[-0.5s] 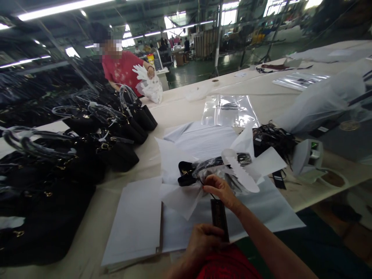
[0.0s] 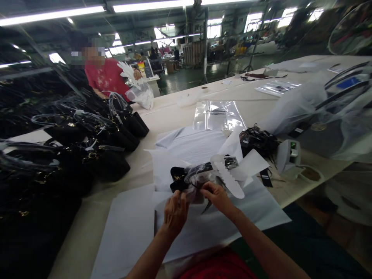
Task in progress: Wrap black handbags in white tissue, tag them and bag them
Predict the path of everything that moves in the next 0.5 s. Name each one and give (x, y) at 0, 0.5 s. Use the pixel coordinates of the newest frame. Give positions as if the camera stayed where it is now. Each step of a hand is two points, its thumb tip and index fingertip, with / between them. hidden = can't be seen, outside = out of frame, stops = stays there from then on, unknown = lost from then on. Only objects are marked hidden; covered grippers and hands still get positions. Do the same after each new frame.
left hand: (185, 199)/(184, 193) (170, 186)/(171, 192)

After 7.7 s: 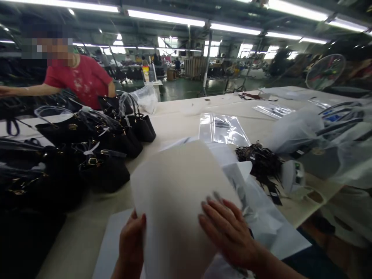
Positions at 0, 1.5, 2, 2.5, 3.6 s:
white rectangular padding sheet: (180, 209) hidden hidden (223, 160) (214, 167)
clear plastic bag with printed text: (224, 129) (224, 129) (226, 129) (220, 128) (212, 146)
right hand: (215, 227)/(198, 218) (219, 142)/(216, 140) (216, 140)/(217, 141) (205, 147)/(207, 149) (209, 151)/(211, 154)

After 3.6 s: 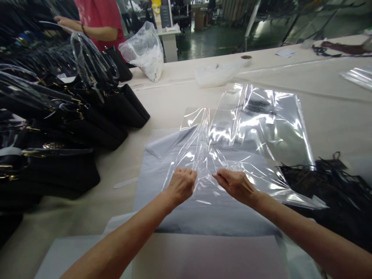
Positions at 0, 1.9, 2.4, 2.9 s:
clear plastic bag with printed text: (224, 167) (200, 175) (202, 178) (201, 181)
right hand: (215, 177)/(220, 181) (283, 235)/(281, 223) (274, 223)/(274, 228) (280, 225)/(278, 225)

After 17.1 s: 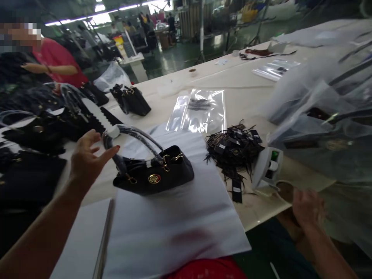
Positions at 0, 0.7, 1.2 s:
left hand: (117, 146)/(94, 129) (134, 272)/(135, 255) (160, 259)/(164, 252)
right hand: (293, 188)/(290, 190) (183, 267)/(172, 255) (177, 248)/(171, 243)

